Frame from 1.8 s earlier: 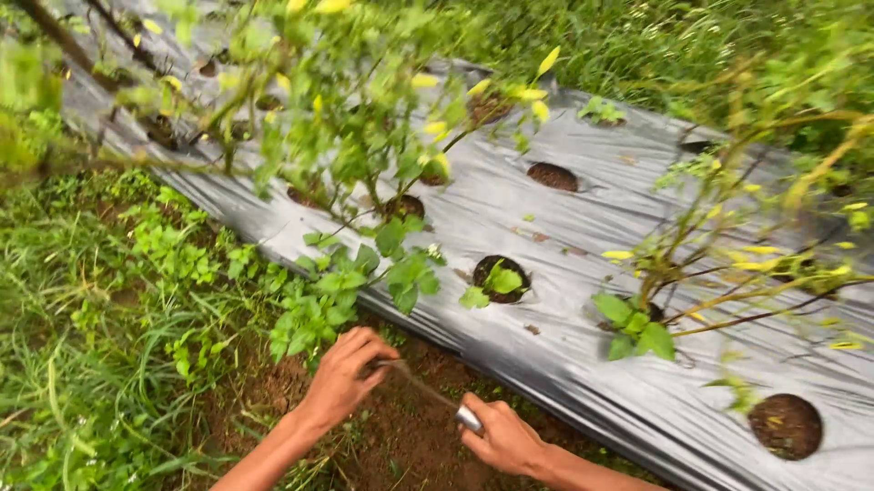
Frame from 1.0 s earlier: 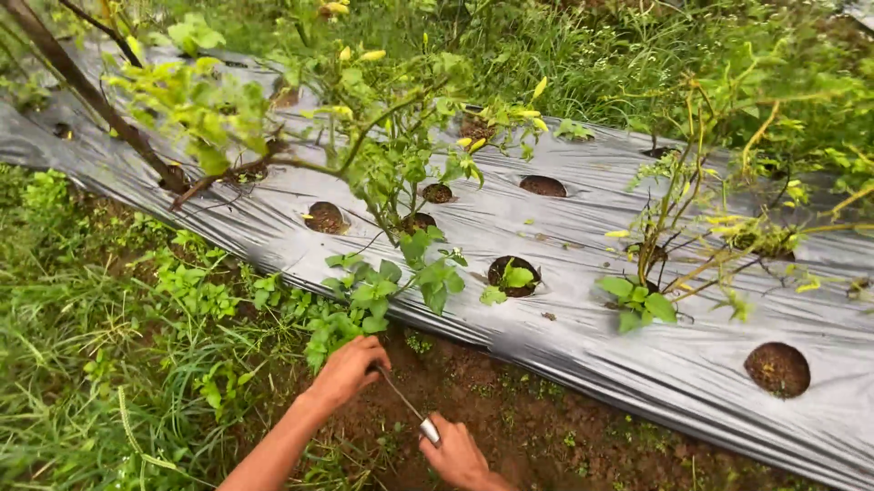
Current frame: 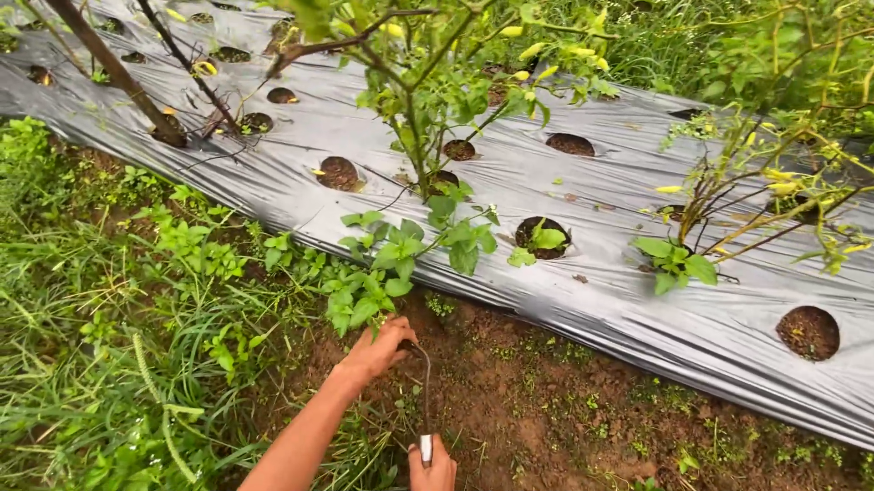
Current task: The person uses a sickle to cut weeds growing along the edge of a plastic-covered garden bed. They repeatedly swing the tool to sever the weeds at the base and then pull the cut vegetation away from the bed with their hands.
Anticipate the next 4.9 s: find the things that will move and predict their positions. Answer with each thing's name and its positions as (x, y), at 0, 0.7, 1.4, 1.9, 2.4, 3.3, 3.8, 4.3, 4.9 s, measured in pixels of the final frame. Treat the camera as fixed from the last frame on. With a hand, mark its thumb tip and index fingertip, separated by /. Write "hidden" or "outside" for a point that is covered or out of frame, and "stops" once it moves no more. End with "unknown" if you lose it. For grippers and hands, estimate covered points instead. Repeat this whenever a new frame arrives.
sickle with wooden handle: (426, 426) (458, 424) (420, 380) (377, 323) (381, 306) (382, 319) (380, 320) (392, 326) (415, 350)
tall broad-leaved weed: (396, 256) (397, 258) (250, 326) (255, 340) (255, 342) (263, 348) stops
left hand: (410, 344)/(418, 341) (382, 318)/(424, 317) (324, 321)/(324, 313) (332, 324)/(333, 320) (332, 330)/(333, 324) (333, 331)/(335, 325) (330, 335)/(330, 325) (331, 339)/(333, 332) (332, 347)/(334, 346)
right hand: (413, 442)/(422, 448) (441, 439)/(438, 443) (403, 395)/(404, 401) (374, 340)/(380, 338) (377, 321)/(383, 316) (377, 332)/(385, 322) (379, 333)/(388, 319) (384, 343)/(388, 338) (397, 361)/(400, 362)

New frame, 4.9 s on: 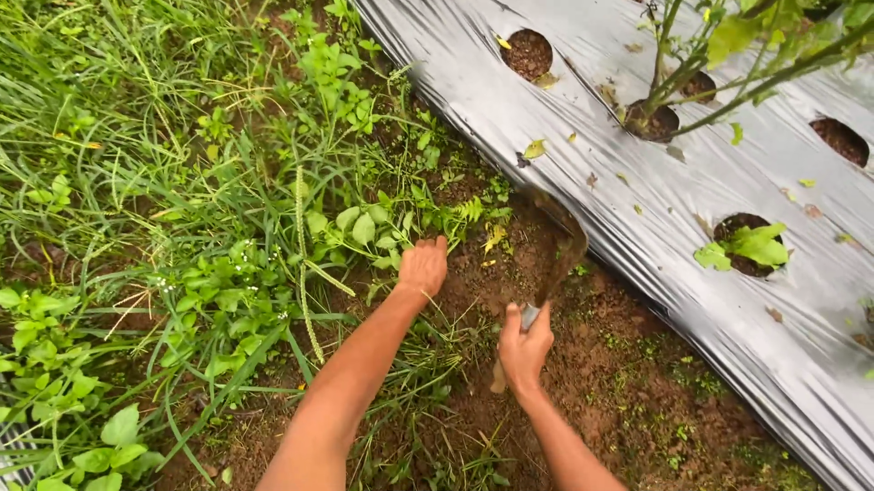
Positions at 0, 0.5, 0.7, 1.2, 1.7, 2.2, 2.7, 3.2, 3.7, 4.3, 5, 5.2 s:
sickle with wooden handle: (535, 304) (514, 328) (532, 330) (538, 334) (527, 329) (493, 295) (480, 329) (450, 388) (452, 326) (446, 344) (358, 334) (373, 324)
tall broad-leaved weed: (363, 228) (359, 238) (351, 232) (351, 232) (351, 232) (341, 236) (353, 271) (344, 300) (329, 392) (321, 383) stops
small fern sprig: (468, 210) (447, 232) (474, 218) (471, 211) (450, 240) (434, 264) hidden hidden hidden hidden hidden hidden
clump of grass and white-flowered weeds: (229, 293) (229, 293) (229, 293) (229, 293) (229, 293) (229, 293) (229, 293) (229, 293) (229, 293) (212, 284) (197, 310) (206, 311)
left hand: (432, 253)/(434, 252) (439, 275)/(433, 265) (483, 247)/(450, 223) (468, 218)/(471, 210) (430, 253)/(440, 229) (422, 266)/(424, 259) (449, 366)/(436, 329) (396, 412)/(395, 372) outside/(402, 457) (295, 316)/(286, 286) (316, 313)/(323, 291) (298, 300)/(294, 286)
right hand: (511, 306)/(513, 309) (496, 335)/(495, 339) (510, 333)/(510, 341) (516, 340)/(516, 346) (504, 336)/(505, 342) (477, 309)/(476, 312) (468, 342)/(465, 344) (444, 412)/(448, 415) (438, 350)/(437, 359) (452, 369)/(453, 371) (350, 359)/(360, 364) (367, 348)/(369, 356)

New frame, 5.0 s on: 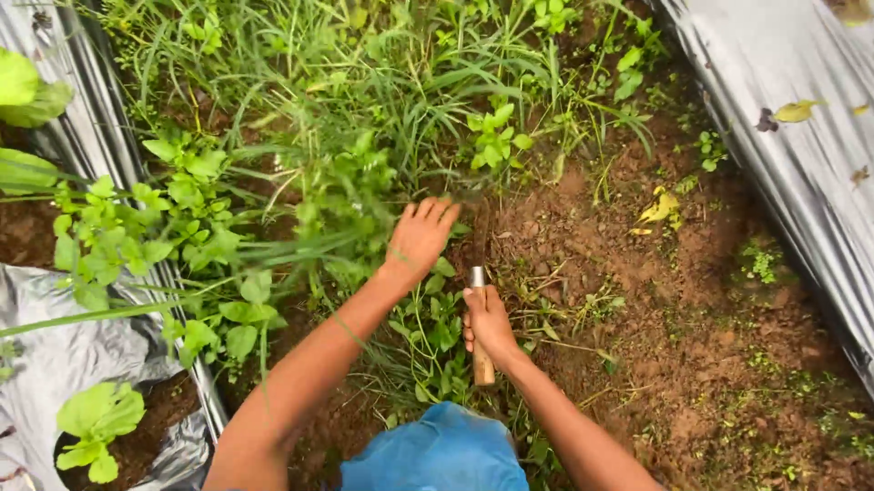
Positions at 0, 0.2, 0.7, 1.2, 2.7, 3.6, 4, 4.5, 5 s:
sickle with wooden handle: (478, 269) (499, 264) (516, 239) (542, 232) (476, 289) (480, 243) (467, 234) (444, 257) (469, 245)
clump of grass and white-flowered weeds: (344, 205) (344, 203) (342, 246) (334, 247) (333, 264) (326, 237) (328, 255) (327, 259) (336, 269)
left hand: (439, 233)/(451, 212) (418, 211)/(417, 195) (405, 227)/(403, 227) (402, 228)/(403, 230) (395, 259)/(403, 258) (369, 232)/(365, 229) (372, 242)/(373, 246) (373, 252)/(376, 255) (375, 261)/(378, 265)
right hand: (467, 292)/(470, 297) (488, 288)/(485, 294) (499, 265)/(493, 272) (515, 257)/(510, 263) (481, 308)/(478, 317) (464, 271)/(460, 275) (449, 265)/(446, 265) (444, 281)/(443, 286) (465, 270)/(460, 275)

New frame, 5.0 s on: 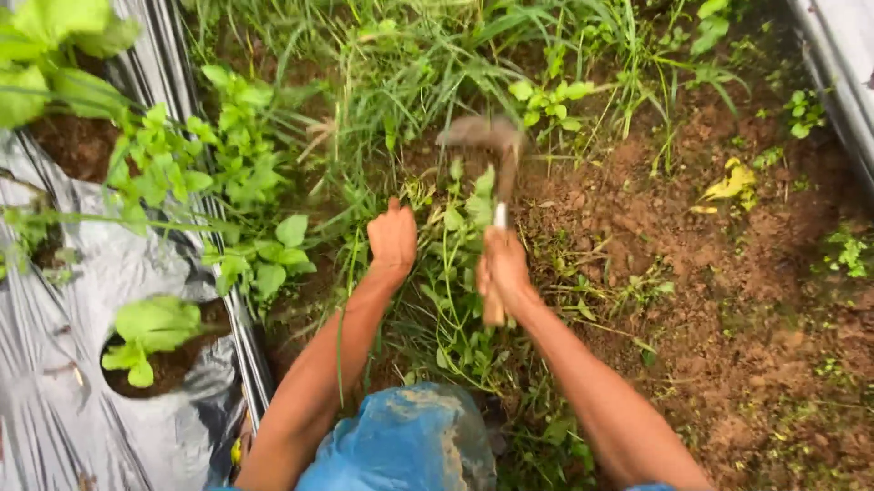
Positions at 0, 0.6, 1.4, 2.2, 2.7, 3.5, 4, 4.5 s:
sickle with wooden handle: (501, 209) (508, 229) (495, 210) (481, 213) (483, 226) (481, 277) (545, 216) (526, 256)
clump of grass and white-flowered weeds: (362, 218) (375, 234) (355, 219) (370, 255) (350, 241) (382, 253) (419, 275) (427, 277)
left hand: (406, 222)/(409, 226) (427, 255)/(430, 259) (402, 246)/(388, 234) (412, 278)/(411, 279) (394, 264)/(378, 241) (399, 278)/(401, 288) (455, 302)/(451, 312) (456, 312)/(450, 321)
right hand: (495, 234)/(489, 240) (504, 260)/(501, 269) (484, 237)/(480, 243) (472, 244)/(465, 248) (475, 254)/(471, 261) (495, 296)/(493, 308) (541, 245)/(536, 256) (538, 272)/(533, 279)

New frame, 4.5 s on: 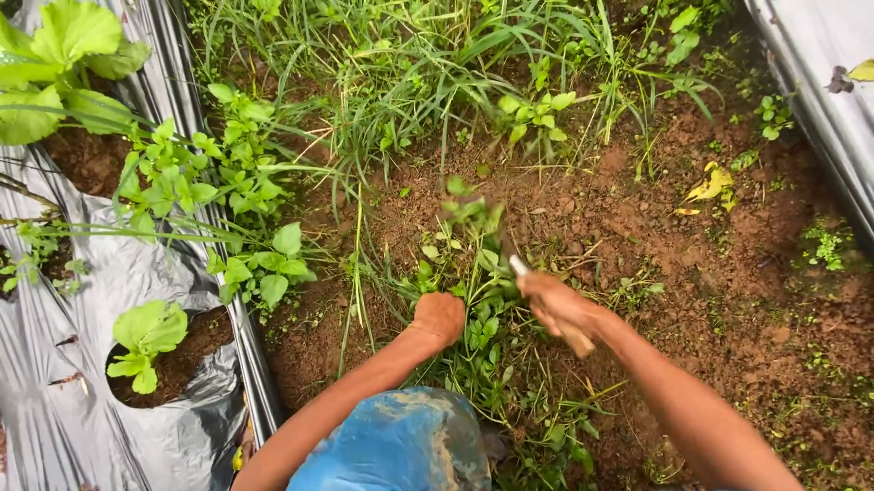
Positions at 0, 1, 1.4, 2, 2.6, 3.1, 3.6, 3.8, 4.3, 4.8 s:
sickle with wooden handle: (515, 259) (586, 224) (581, 234) (578, 242) (612, 250) (586, 285) (549, 279) (536, 287) (510, 288) (508, 286)
tall broad-leaved weed: (485, 300) (485, 300) (485, 300) (491, 312) (523, 326) (520, 335) (502, 350) stops
clump of grass and white-flowered weeds: (421, 284) (435, 291) (421, 282) (414, 322) (428, 328) (427, 330) (428, 346) stops
left hand: (450, 318)/(444, 327) (461, 329)/(453, 330) (509, 276)/(495, 240) (471, 318)/(457, 286) (492, 326)/(489, 297) (504, 328)/(498, 297) (394, 279)/(373, 260) (381, 274)/(376, 262) (369, 278)/(372, 267) (366, 282)/(364, 273)
right hand: (527, 274)/(523, 282) (577, 253)/(571, 263) (575, 263)/(570, 270) (570, 274)/(565, 281) (606, 281)/(601, 287) (596, 318)/(594, 320) (557, 317)/(554, 318) (543, 326)/(541, 324) (512, 326)/(514, 322) (509, 323)/(512, 326)

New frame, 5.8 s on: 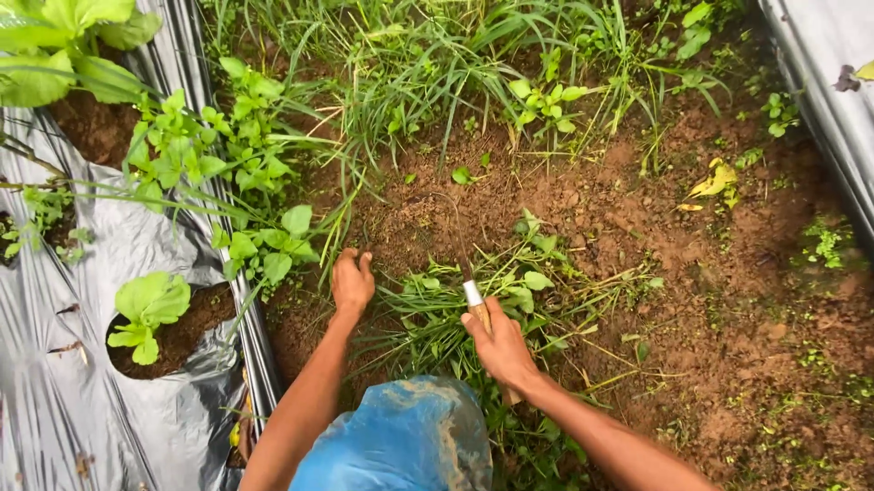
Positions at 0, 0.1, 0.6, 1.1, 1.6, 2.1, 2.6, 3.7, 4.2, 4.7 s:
sickle with wooden handle: (470, 285) (459, 282) (438, 285) (507, 269) (583, 254) (578, 254) (608, 261) (745, 330) (735, 351) (760, 344)
small green weed seedling: (780, 113) (780, 113) (780, 113) (780, 113) (780, 113) (780, 113) (780, 113) (780, 113) (699, 96) (720, 103)
left hand: (368, 256)/(361, 257) (365, 259)/(360, 259) (369, 260)/(363, 259) (430, 218)/(427, 213) (469, 265)/(471, 260) (467, 269)/(473, 268) (524, 237)/(528, 212) (707, 194)/(691, 200) (701, 93)/(708, 85) (736, 111)/(725, 103)
right hand: (464, 320)/(468, 320) (457, 320)/(461, 320) (438, 317)/(441, 321) (501, 297)/(499, 302) (563, 271)/(556, 278) (559, 275)/(555, 282) (578, 277)/(574, 283) (694, 339)/(695, 341) (684, 368)/(689, 370) (719, 378)/(722, 373)

